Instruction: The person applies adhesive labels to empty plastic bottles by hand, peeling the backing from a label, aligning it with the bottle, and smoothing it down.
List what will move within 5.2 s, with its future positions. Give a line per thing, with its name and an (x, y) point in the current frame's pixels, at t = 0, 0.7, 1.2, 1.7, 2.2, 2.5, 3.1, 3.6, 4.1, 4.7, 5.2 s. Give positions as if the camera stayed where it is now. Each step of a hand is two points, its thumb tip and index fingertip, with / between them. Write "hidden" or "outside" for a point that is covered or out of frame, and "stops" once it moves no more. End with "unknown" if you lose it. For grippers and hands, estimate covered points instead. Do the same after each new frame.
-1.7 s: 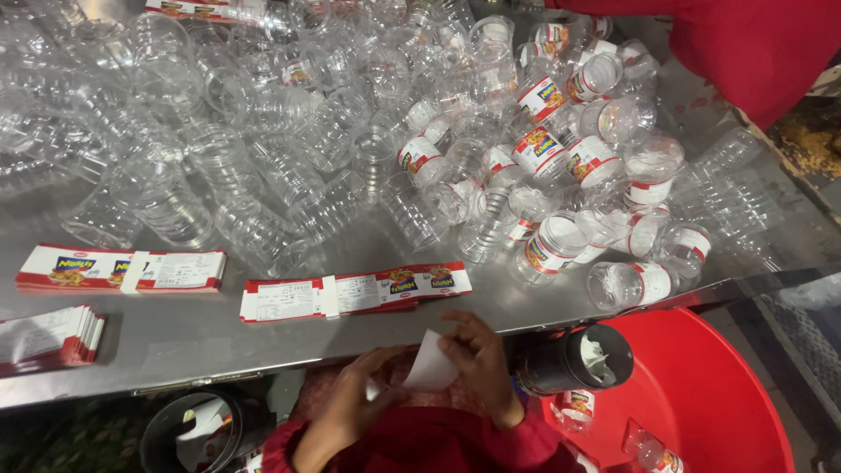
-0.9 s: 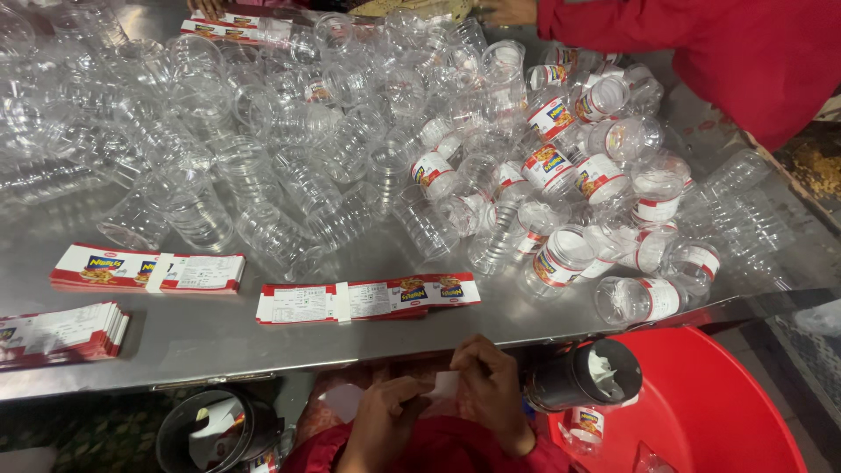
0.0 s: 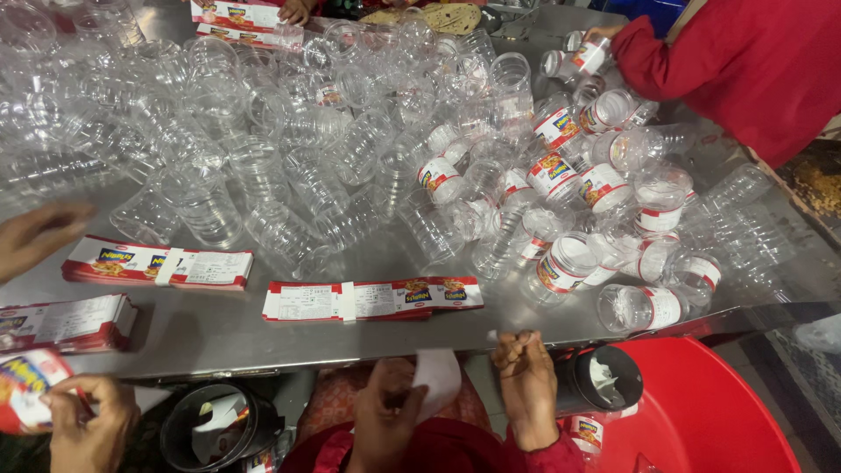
red and white Nibbles label: (435, 378) (416, 366) (417, 362) (427, 367) (428, 365) (428, 365) (418, 365) (417, 365) (421, 367) (425, 372) (423, 376)
left hand: (423, 390)/(417, 380) (411, 392)/(405, 337) (424, 396)/(412, 347) (427, 403)/(419, 352) (433, 397)/(420, 349) (436, 399)/(420, 353) (425, 397)/(409, 350) (428, 407)/(409, 357) (430, 407)/(412, 357) (431, 412)/(415, 362) (427, 419)/(421, 363)
right hand: (529, 336)/(515, 343) (430, 400)/(440, 376) (431, 397)/(424, 382) (448, 381)/(446, 392) (437, 386)/(436, 382) (447, 376)/(441, 386) (500, 372)/(481, 372) (440, 399)/(452, 382) (443, 393)/(444, 389) (443, 397)/(444, 395) (438, 418)/(440, 406)

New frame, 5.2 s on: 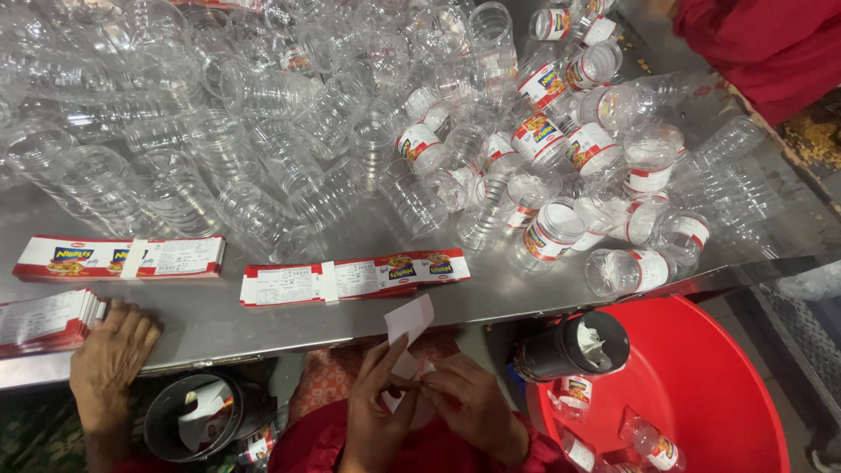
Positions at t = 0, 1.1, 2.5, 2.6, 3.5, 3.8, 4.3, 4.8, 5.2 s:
red and white Nibbles label: (409, 352) (394, 347) (396, 357) (395, 357) (440, 435) (471, 380) (496, 355) (437, 416) (426, 415)
clear plastic bottle: (263, 221) (263, 221) (263, 221) (263, 221) (263, 221) (263, 221) (282, 263) (411, 406) (409, 415)
white backing paper strip: hidden hidden (518, 364) (560, 340) hidden hidden hidden hidden hidden
left hand: (415, 393)/(406, 339) (411, 382)/(406, 353) (381, 383)/(369, 334) (370, 381)/(369, 333) (399, 432)/(432, 417) (261, 239)/(225, 239) (304, 275)/(232, 263) (397, 404)/(394, 351) (402, 411)/(397, 362)
right hand: (426, 392)/(427, 380) (424, 391)/(424, 375) (526, 338)/(515, 338) (576, 329)/(567, 332) (435, 390)/(421, 378) (478, 339)/(468, 344) (505, 331)/(506, 340) (452, 393)/(457, 394) (441, 389)/(446, 391)

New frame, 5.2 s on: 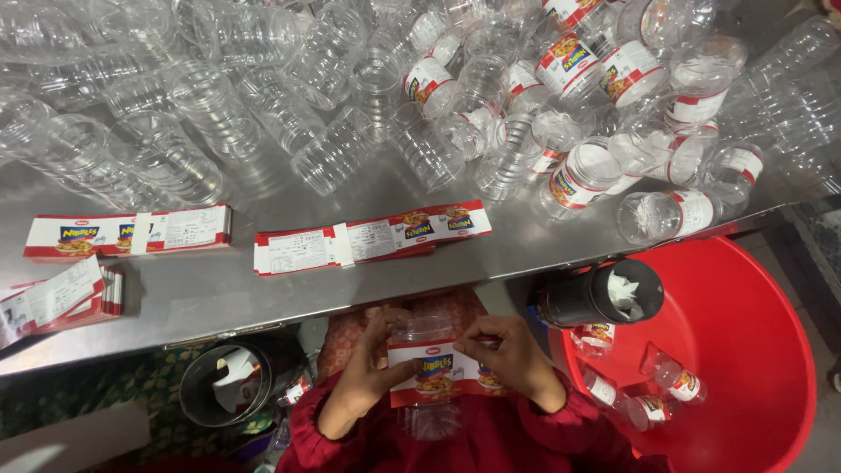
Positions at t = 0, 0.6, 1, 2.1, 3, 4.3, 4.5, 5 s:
red and white Nibbles label: (444, 372) (434, 365) (399, 330) (414, 320) (478, 295) hidden hidden hidden
clear plastic bottle: (426, 374) (425, 370) (413, 352) (394, 321) (487, 291) hidden hidden hidden
red and white Nibbles label: hidden hidden hidden hidden hidden (411, 246) (412, 245) (423, 265)
left hand: (419, 368)/(412, 321) (419, 364)/(412, 318) (368, 318)/(374, 327) (373, 330)/(378, 340) (399, 333)/(390, 314) (390, 265)/(392, 263) (390, 264)/(391, 262) (370, 276)/(378, 261)
right hand: (458, 346)/(463, 347) (452, 337)/(462, 331) (455, 369)/(435, 332) (458, 354)/(438, 331) (529, 312)/(549, 268) (454, 296)/(466, 261) (446, 265)/(435, 247) (509, 255)/(505, 251)

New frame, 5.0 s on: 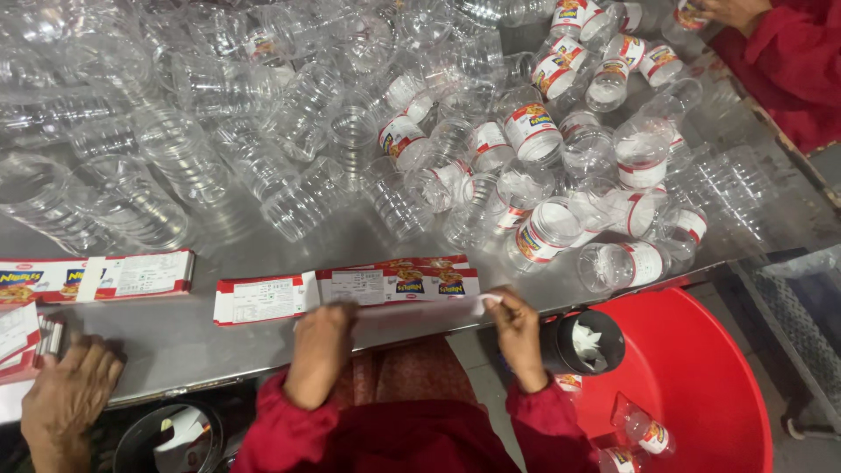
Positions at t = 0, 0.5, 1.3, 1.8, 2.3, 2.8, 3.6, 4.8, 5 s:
red and white Nibbles label: (401, 313) (378, 377) (406, 380) (319, 332) (325, 361) (384, 340) (388, 347) (399, 352) (409, 385)
left hand: (348, 323)/(357, 308) (401, 382)/(402, 369) (392, 387)/(389, 375) (327, 372)/(290, 323) (281, 372)/(245, 334) (395, 376)/(373, 323) (403, 398)/(384, 339) (362, 376)/(380, 328) (375, 407)/(408, 372)
right hand: (484, 304)/(480, 299) (416, 370)/(416, 350) (484, 320)/(473, 314) (392, 401)/(395, 346) (398, 365)/(397, 339) (406, 383)/(412, 370) (403, 393)/(411, 386) (579, 331)/(582, 333) (574, 324)/(572, 320)

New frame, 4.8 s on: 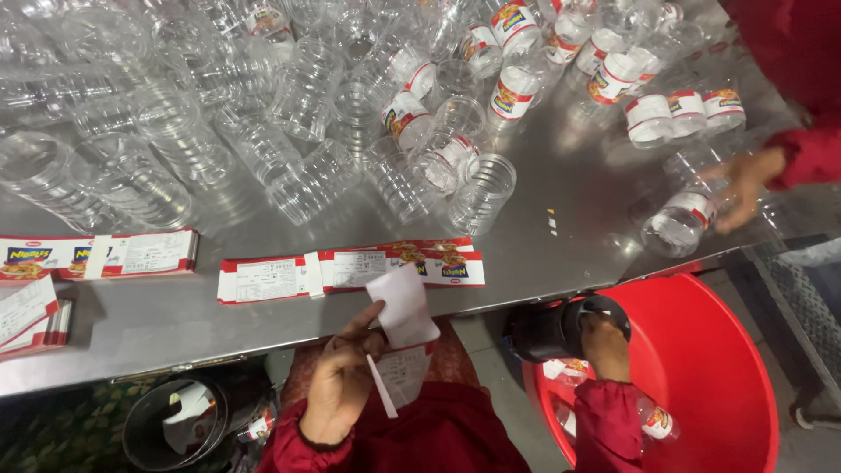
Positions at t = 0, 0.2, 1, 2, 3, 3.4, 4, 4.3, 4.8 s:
red and white Nibbles label: (401, 335) (410, 367) (498, 345) (432, 394) (397, 365) (378, 349) (391, 351) (392, 352) (723, 311)
clear plastic bottle: (313, 183) (313, 183) (311, 195) (416, 386) (395, 384) (365, 319) (386, 353) (384, 353) (723, 314)
left hand: (364, 359)/(382, 311) (377, 389)/(410, 355) (292, 226)/(298, 227) (409, 398)/(413, 344) (372, 348)/(379, 348) (325, 337)/(340, 348) (375, 366)/(381, 370) (388, 369)/(372, 396) (396, 309)/(377, 277)
right hand: (584, 315)/(587, 317) (580, 307)/(578, 304) (506, 318)/(498, 326) (437, 382)/(443, 376) (455, 391)/(422, 349) (416, 397)/(414, 371) (431, 358)/(423, 344) (441, 347)/(460, 299) (732, 335)/(751, 345)

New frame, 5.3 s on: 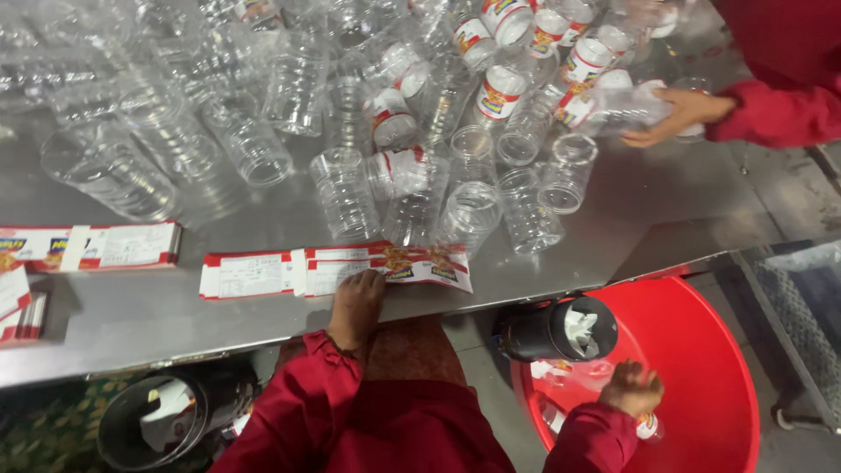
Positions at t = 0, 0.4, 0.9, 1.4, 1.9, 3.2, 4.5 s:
red and white Nibbles label: (657, 335) (616, 356) stops
clear plastic bottle: (661, 333) (617, 353) stops
red and white Nibbles label: (394, 271) (405, 325) (366, 379) (358, 395) (373, 333) (375, 327) (395, 348)
left hand: (376, 291)/(379, 284) (380, 333)/(388, 323) (387, 381)/(387, 356) (396, 384)/(405, 371) (357, 356)/(346, 322) (394, 366)/(363, 314) (361, 367)/(382, 326)
right hand: (627, 353)/(653, 359) (454, 334)/(452, 311) (405, 362)/(416, 347) (410, 366)/(406, 361) (402, 369)/(402, 321) (405, 361)/(398, 346) (567, 306)/(565, 304)

